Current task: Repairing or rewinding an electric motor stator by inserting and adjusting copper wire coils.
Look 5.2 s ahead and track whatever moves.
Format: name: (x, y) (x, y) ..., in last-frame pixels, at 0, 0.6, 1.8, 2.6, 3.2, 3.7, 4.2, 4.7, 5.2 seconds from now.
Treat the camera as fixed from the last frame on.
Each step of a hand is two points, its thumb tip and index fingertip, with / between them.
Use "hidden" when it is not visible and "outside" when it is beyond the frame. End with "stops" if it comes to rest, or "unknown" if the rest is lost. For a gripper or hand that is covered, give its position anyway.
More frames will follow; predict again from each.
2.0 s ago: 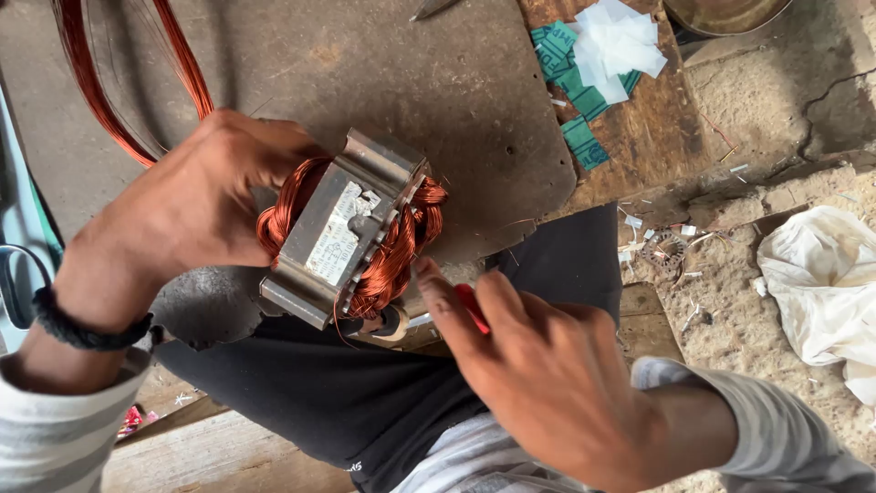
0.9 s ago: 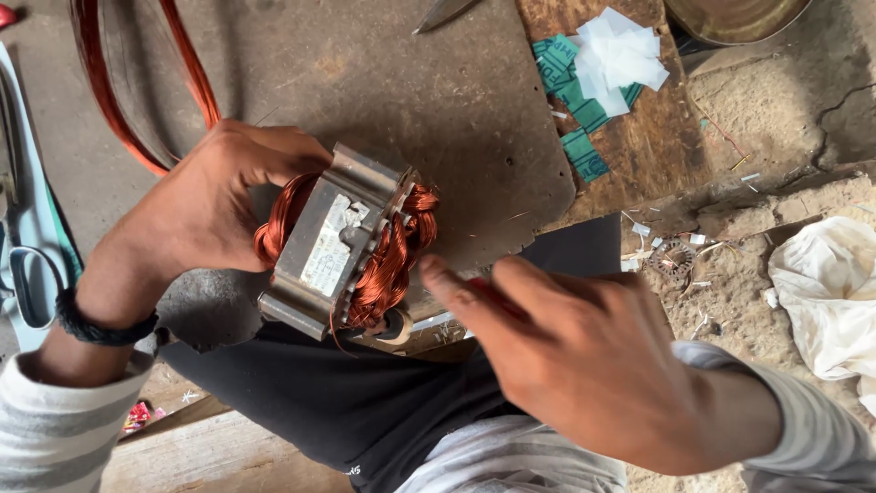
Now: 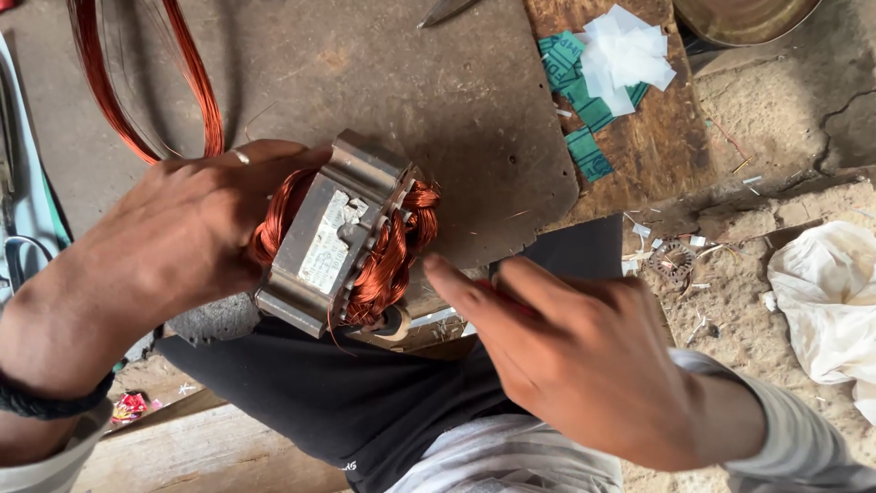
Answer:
red-handled screwdriver: (490, 292) (493, 297) (476, 165) stops
left hand: (254, 264)/(323, 158) (346, 303)/(331, 212) (351, 311)/(324, 241) (347, 319)/(309, 221) (350, 306)/(328, 236) (353, 309)/(323, 221) (360, 309)/(323, 219) (361, 321)/(324, 227) (354, 318)/(311, 254)
right hand: (499, 325)/(454, 276) (521, 330)/(454, 280) (419, 274)/(419, 272) (459, 327)/(444, 293) (492, 304)/(491, 287) (424, 276)/(418, 264) (417, 281)/(426, 270) (419, 287)/(430, 276) (424, 271)/(427, 273)

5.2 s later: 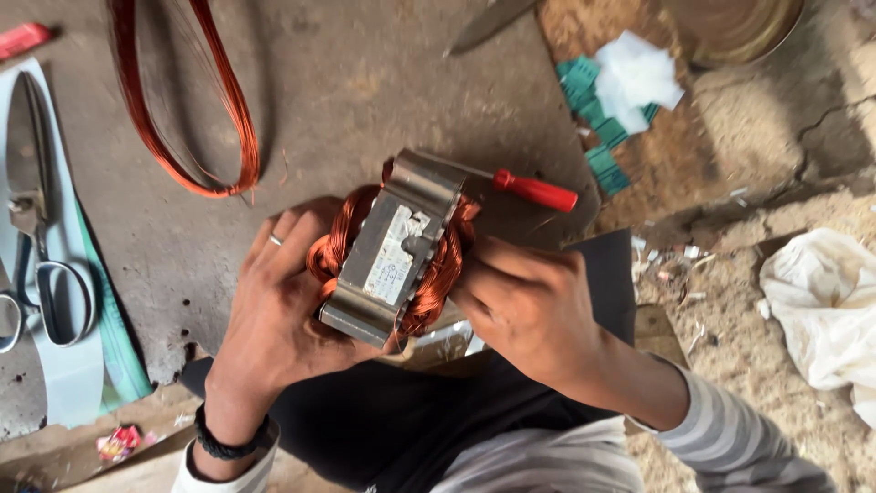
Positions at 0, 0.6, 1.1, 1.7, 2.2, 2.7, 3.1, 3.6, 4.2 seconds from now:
motor stator with copper windings: (394, 251) (390, 246) (384, 247) (394, 237) (393, 230) (395, 229) (402, 214) (392, 213) (368, 207)
left hand: (395, 326)/(355, 265) (383, 333)/(346, 278) (383, 329)/(358, 262) (443, 293)/(275, 199) (420, 252)/(298, 156) (416, 245)/(315, 152) (426, 229)/(322, 124) (448, 175)/(351, 58) (408, 163)/(355, 93)
right hand: (463, 280)/(467, 282) (464, 273)/(464, 271) (465, 277)/(475, 275) (466, 283)/(468, 269) (454, 271)/(449, 252) (452, 274)/(450, 258) (468, 276)/(446, 262) (428, 299)/(408, 286) (424, 265)/(405, 265)

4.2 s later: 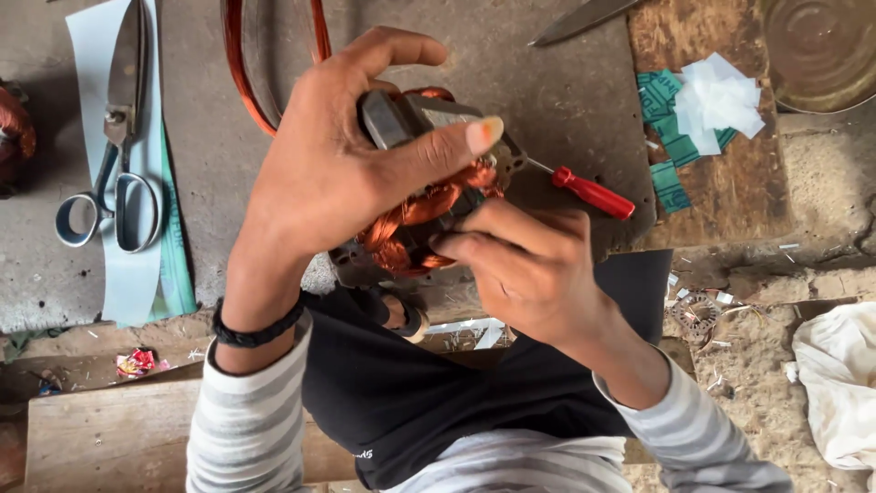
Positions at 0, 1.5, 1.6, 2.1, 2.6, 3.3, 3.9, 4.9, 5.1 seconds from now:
motor stator with copper windings: (427, 178) (412, 194) (435, 217) (409, 252) (397, 236) (391, 223) (413, 216) (406, 237) (401, 235)
left hand: (483, 140)/(443, 64) (470, 196)/(427, 77) (493, 262)/(450, 109) (408, 221)/(428, 157) (383, 173)/(401, 159) (372, 143)/(384, 151) (416, 142)/(421, 143) (433, 211)/(432, 182) (430, 195)/(430, 168)
right hand: (463, 249)/(446, 243) (499, 271)/(464, 282) (541, 297)/(521, 284) (463, 373)/(478, 315) (439, 300)/(415, 273) (449, 270)/(413, 275) (475, 201)/(489, 135) (530, 267)/(549, 216) (441, 316)/(432, 284)

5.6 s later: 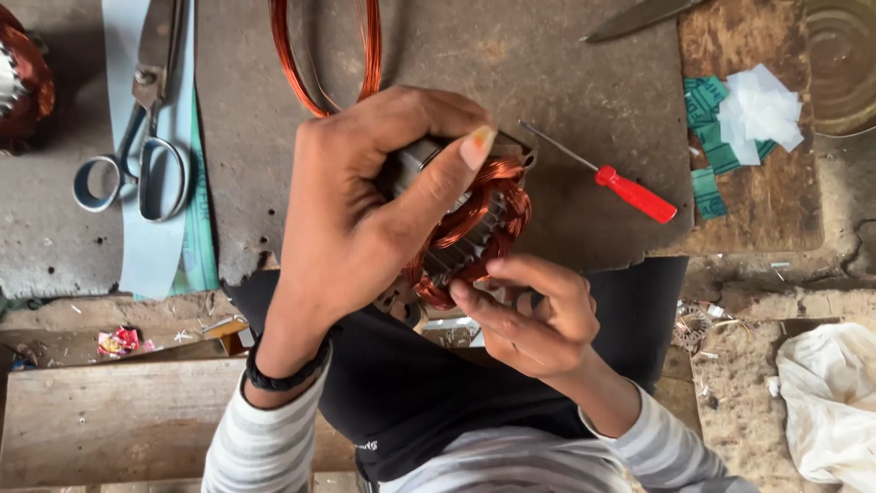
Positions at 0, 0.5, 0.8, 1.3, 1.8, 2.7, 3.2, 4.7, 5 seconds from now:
motor stator with copper windings: (456, 216) (456, 210) (471, 207) (477, 209) (477, 219) (496, 215) (482, 214) (514, 173) (500, 178)
left hand: (477, 144)/(479, 130) (466, 143)/(464, 143) (506, 149)/(502, 138) (515, 159)/(512, 139) (517, 175)/(515, 155) (538, 193)/(525, 164) (456, 157)/(427, 80) (396, 242)/(392, 114) (532, 191)/(423, 72)
right hand: (471, 280)/(456, 287) (450, 303)/(454, 299) (510, 186)/(595, 89) (517, 200)/(541, 113) (573, 240)/(580, 224) (625, 222)/(583, 150) (487, 264)/(502, 264) (519, 258)/(534, 233) (589, 247)/(595, 245)

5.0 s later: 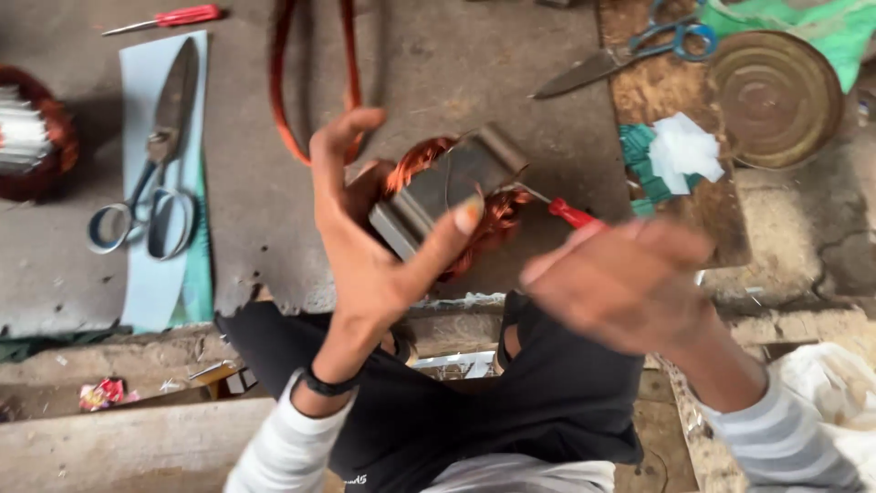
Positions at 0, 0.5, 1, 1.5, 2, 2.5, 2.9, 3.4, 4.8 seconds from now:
motor stator with copper windings: (449, 200) (454, 209) (430, 213) (410, 218) (414, 222) (417, 223) (417, 225) (395, 214) (371, 203)
red-handled screwdriver: (561, 208) (580, 215) (541, 351) (485, 318) (493, 324) (499, 332) (494, 329) (455, 296) (445, 272)
left hand: (472, 207)/(382, 119) (502, 219)/(385, 68) (488, 234)/(386, 106) (440, 240)/(349, 129) (443, 233)/(356, 133) (446, 233)/(366, 139) (449, 237)/(373, 146) (401, 215)/(356, 139) (377, 194)/(300, 104)
right hand: (544, 260)/(545, 256) (582, 223)/(590, 204) (542, 364)/(530, 329) (493, 334)/(478, 300) (496, 336)/(485, 302) (498, 342)/(487, 305) (499, 345)/(483, 305) (450, 306)/(434, 275) (452, 296)/(460, 288)

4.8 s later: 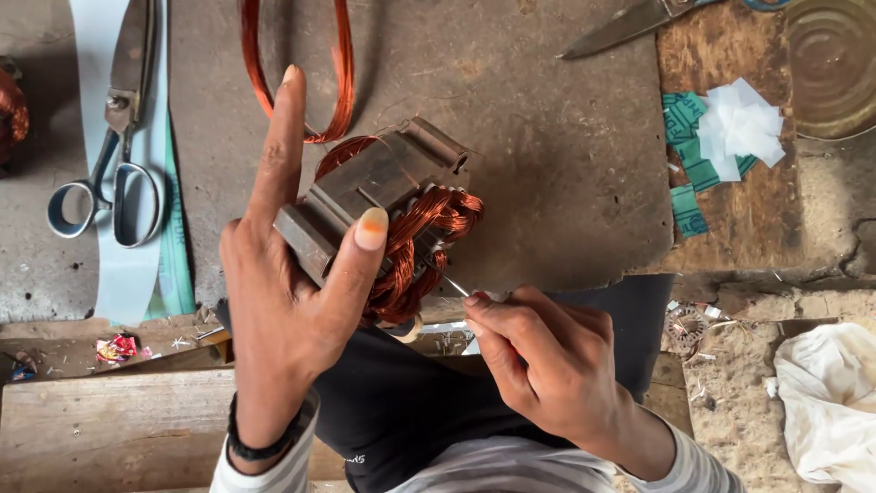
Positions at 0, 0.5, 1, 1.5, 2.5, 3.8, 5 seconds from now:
motor stator with copper windings: (381, 216) (391, 214) (419, 237) (440, 238) (489, 217) (509, 215) (455, 223)
red-handled screwdriver: (467, 296) (467, 306) (467, 319) (497, 345) (555, 397) hidden (562, 130)
left hand: (388, 214)/(289, 81) (414, 231)/(304, 101) (375, 227)/(345, 142) (444, 234)/(424, 173) (554, 243)/(530, 164) (562, 242)/(549, 170) (460, 324)/(346, 164)
right hand: (470, 311)/(480, 305) (439, 315)/(458, 284) (537, 435)/(502, 410) (540, 416)/(548, 403) outside (485, 426)/(569, 395) (578, 213)/(580, 181)

